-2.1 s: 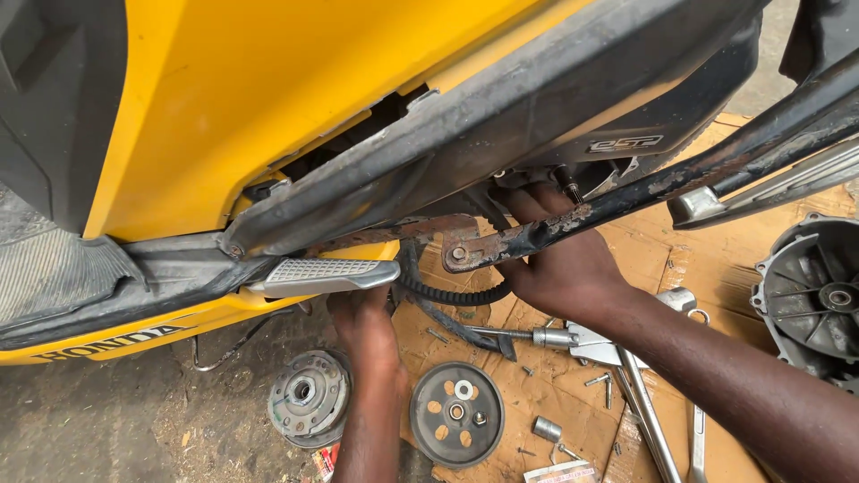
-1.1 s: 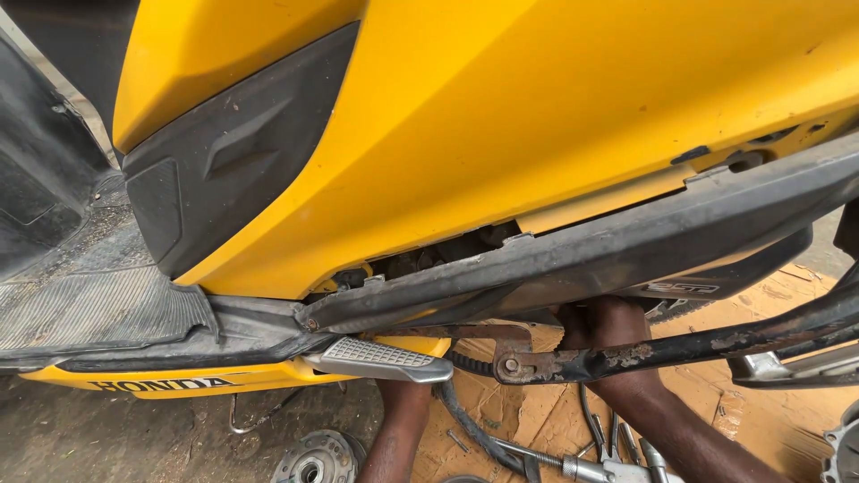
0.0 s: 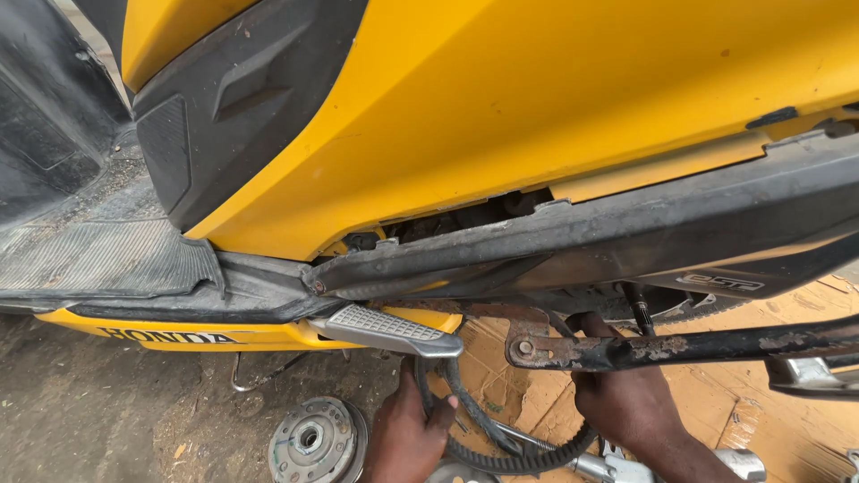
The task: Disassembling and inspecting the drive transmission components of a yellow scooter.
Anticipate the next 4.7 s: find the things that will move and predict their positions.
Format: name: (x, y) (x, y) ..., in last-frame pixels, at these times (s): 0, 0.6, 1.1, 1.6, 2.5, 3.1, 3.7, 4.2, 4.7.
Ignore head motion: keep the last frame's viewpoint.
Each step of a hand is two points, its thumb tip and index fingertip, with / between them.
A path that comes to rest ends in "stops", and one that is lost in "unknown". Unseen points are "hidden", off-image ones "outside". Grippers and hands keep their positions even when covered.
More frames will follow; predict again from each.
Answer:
black toothed drive belt: (507, 409) (336, 449) (347, 455) stops
metal clutch pulley assembly: (317, 443) (317, 443) (317, 443) (317, 443) (317, 443) (317, 443) (317, 443) (335, 440) outside
left hand: (448, 386)/(420, 351) (411, 432)/(395, 426) (469, 374)/(467, 376) (475, 370)/(478, 372) (472, 408)/(472, 406) (392, 462)/(369, 446) (339, 471)/(295, 461) (396, 429)/(336, 385) outside/(303, 428)
right hand: (582, 369)/(576, 328) (456, 421)/(463, 370) (598, 382)/(593, 394) (666, 310)/(640, 341) (641, 318)/(644, 340) (567, 429)/(584, 424) (444, 459)/(441, 441) (483, 474)/(473, 447) (422, 432)/(450, 410)

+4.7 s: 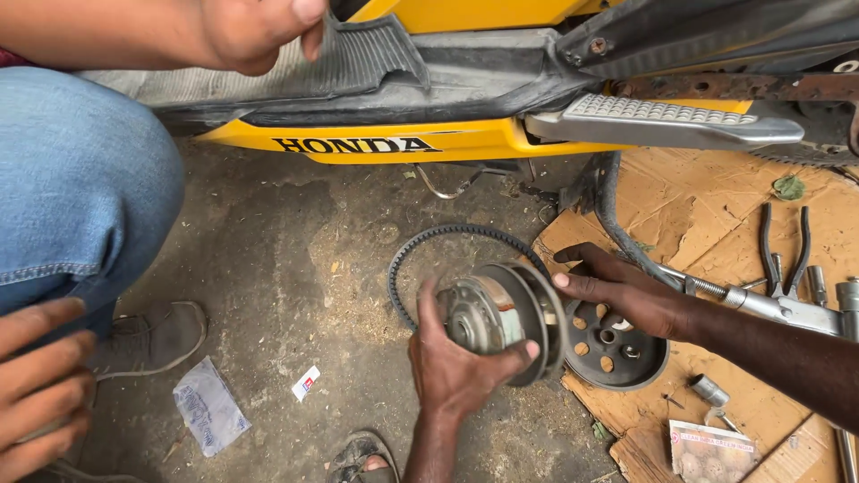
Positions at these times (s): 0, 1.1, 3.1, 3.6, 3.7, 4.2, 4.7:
metal clutch pulley assembly: (499, 322) (545, 375) (550, 416) (554, 402) (554, 400) (593, 348) (502, 355)
left hand: (528, 340)/(433, 266) outside/(494, 255) outside/(472, 293) outside/(464, 294) outside/(463, 294) outside/(435, 266) (394, 352)/(461, 275)
right hand: (557, 276)/(566, 264) (609, 434)/(605, 236) unknown

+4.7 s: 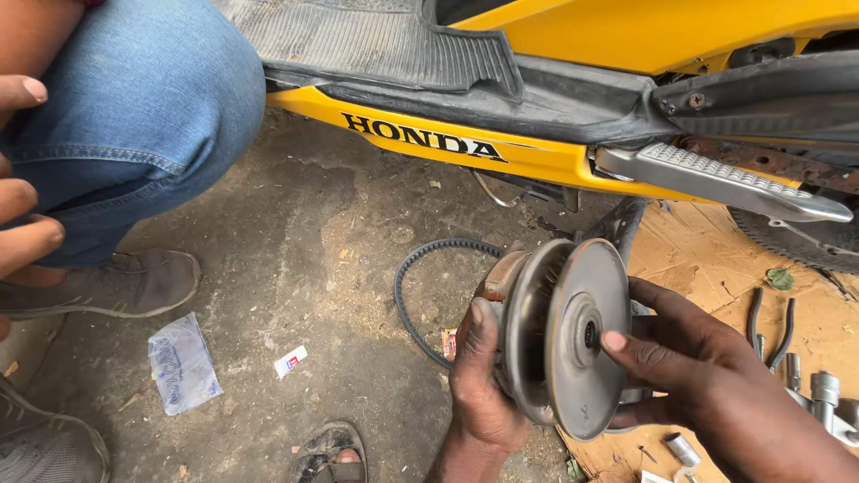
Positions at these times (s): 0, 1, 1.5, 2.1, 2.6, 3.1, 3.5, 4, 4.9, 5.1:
metal clutch pulley assembly: (557, 335) (563, 338) (545, 332) (552, 330) (540, 340) (537, 345) (525, 342) (475, 316) (476, 309) (493, 286)
left hand: (478, 307)/(530, 263) (463, 300)/(527, 250) (451, 302)/(510, 241) (455, 301)/(510, 257) (453, 303)/(513, 263) (458, 307)/(513, 263) (450, 301)/(500, 266) (459, 297)/(448, 257) (462, 291)/(442, 252) (502, 285)/(461, 229)
right hand: (619, 332)/(622, 303) (622, 461)/(594, 371) (662, 471)/(592, 357) (640, 472)/(590, 357) (654, 469)/(591, 365) (657, 459)/(593, 364) (638, 426)/(587, 348) (683, 344)/(669, 322) (646, 394)/(651, 341) (632, 393)/(635, 348)

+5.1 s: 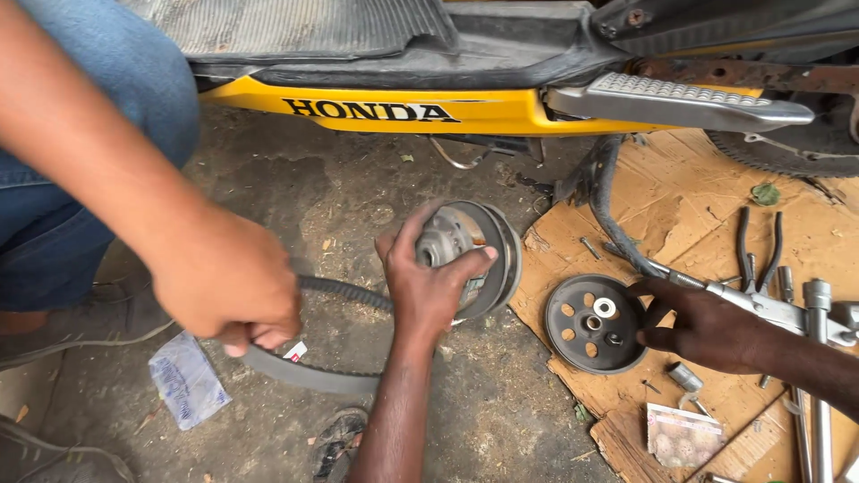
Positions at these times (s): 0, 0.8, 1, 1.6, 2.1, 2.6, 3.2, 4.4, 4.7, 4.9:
metal clutch pulley assembly: (467, 258) (445, 224) (454, 240) stops
round clutch bell with holes: (597, 323) (597, 323) (597, 323) (597, 323) (597, 323) (597, 323) (606, 341) (812, 363) hidden (746, 373)
small metal washer and nut: (605, 307) (605, 307) hidden hidden hidden hidden hidden hidden (703, 384) (707, 379)
left hand: (483, 254)/(433, 205) (481, 243)/(436, 195) (497, 260)/(436, 223) (198, 448)/outside (301, 352)/(364, 397) (532, 311)/(520, 304) (550, 361)/(534, 336) (163, 361)/(186, 312) (221, 402)/(263, 346) (218, 396)/(288, 374)
right hand: (632, 338)/(628, 294) (619, 353)/(604, 315) (616, 346)/(597, 299) (628, 335)/(616, 316) (640, 331)/(617, 299) (637, 352)/(612, 322) (598, 345)/(597, 338) (656, 289)/(666, 357) (661, 287)/(669, 362) (668, 269)/(670, 348)

